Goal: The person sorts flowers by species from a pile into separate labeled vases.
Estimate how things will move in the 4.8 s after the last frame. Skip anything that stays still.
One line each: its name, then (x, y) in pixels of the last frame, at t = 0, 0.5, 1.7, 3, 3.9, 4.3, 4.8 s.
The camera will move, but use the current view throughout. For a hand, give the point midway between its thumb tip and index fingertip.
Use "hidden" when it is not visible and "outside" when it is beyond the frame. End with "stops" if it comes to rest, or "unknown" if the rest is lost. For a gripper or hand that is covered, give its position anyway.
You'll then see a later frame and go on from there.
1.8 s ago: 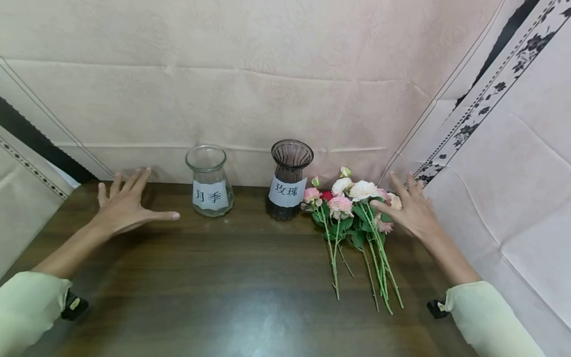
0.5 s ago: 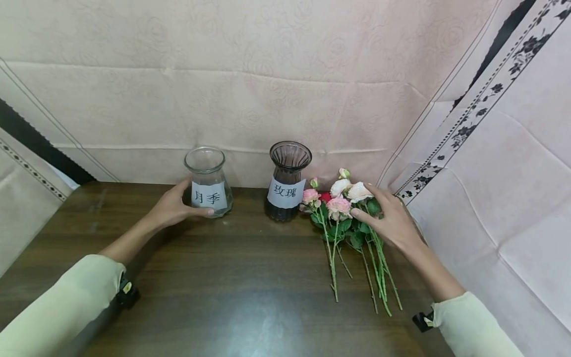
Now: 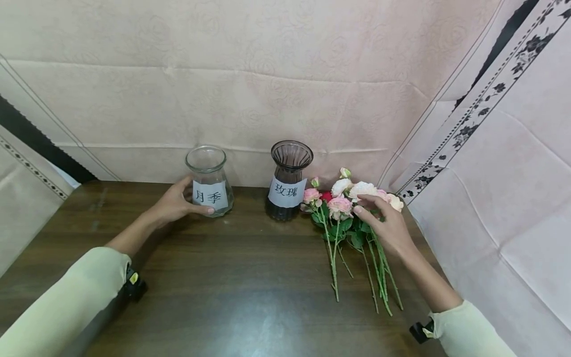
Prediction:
pink-peach rose spray with bud: (330, 218) (330, 218) (330, 219) (335, 212) (358, 172) (368, 163) (371, 158)
right hand: (355, 202) (346, 219) (331, 254) (320, 244) (332, 208) (334, 189) (326, 172)

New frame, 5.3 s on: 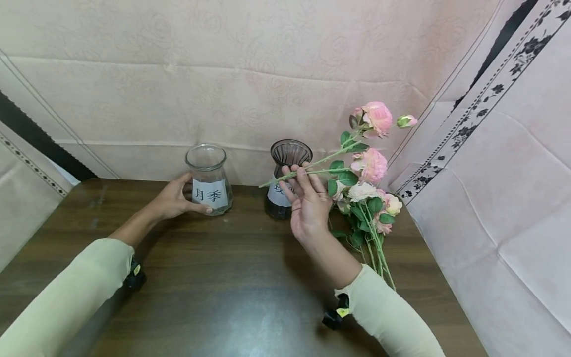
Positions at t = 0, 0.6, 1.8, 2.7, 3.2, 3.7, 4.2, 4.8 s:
pink-peach rose spray with bud: (352, 154) (325, 143) (271, 120) (237, 111) (175, 155) (182, 149) stops
right hand: (299, 164) (271, 154) (230, 142) (220, 154) (213, 154) (224, 156) (233, 164) (241, 182)

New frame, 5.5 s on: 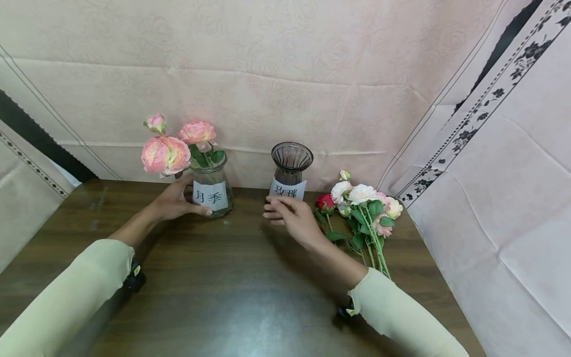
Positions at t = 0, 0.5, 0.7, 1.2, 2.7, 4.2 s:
right hand: (266, 199) (287, 204) (298, 205) (327, 215) (384, 233) (373, 250)

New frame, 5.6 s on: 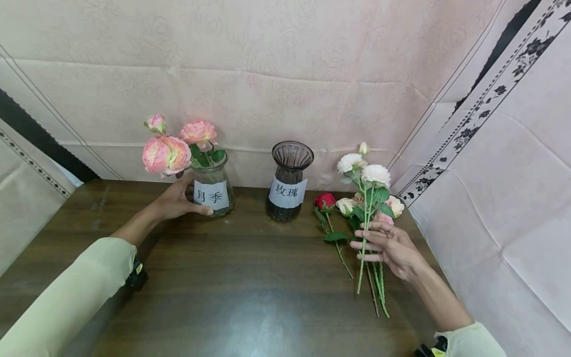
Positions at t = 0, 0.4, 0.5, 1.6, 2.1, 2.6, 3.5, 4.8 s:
cream-white rose spray with bud: (367, 193) (382, 179) (384, 179) (369, 171) (362, 165) (350, 160) (327, 133) (261, 120)
right hand: (362, 231) (365, 216) (364, 214) (324, 189) (310, 182) (297, 174) (269, 148) (223, 153)

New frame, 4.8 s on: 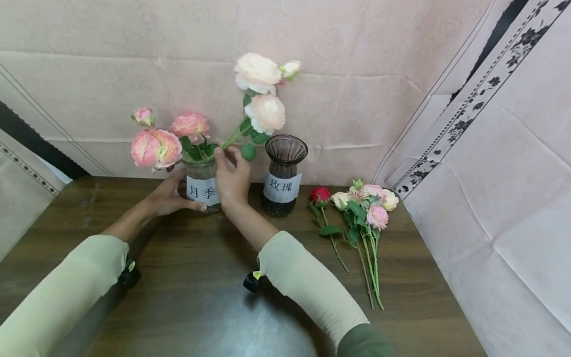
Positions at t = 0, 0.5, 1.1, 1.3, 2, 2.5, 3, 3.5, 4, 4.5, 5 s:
cream-white rose spray with bud: (253, 113) (233, 136) stops
right hand: (215, 147) (210, 165) (222, 185) (226, 188) (248, 201) (268, 200) (295, 205) (318, 210) (335, 213) (357, 214) (375, 224)

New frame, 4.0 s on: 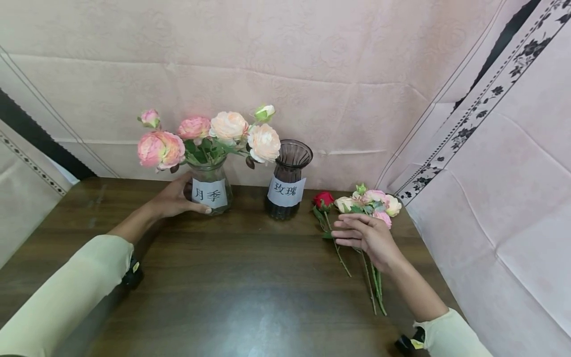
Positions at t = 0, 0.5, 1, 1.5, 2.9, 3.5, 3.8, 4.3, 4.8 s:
light pink rose spray: (375, 212) (375, 212) (375, 212) (375, 212) (372, 215) (372, 208) (376, 199) (375, 189) (372, 181)
right hand: (339, 217) (361, 219) (378, 229) (382, 245) (367, 244) (364, 241) (361, 229) (351, 209) (340, 192)

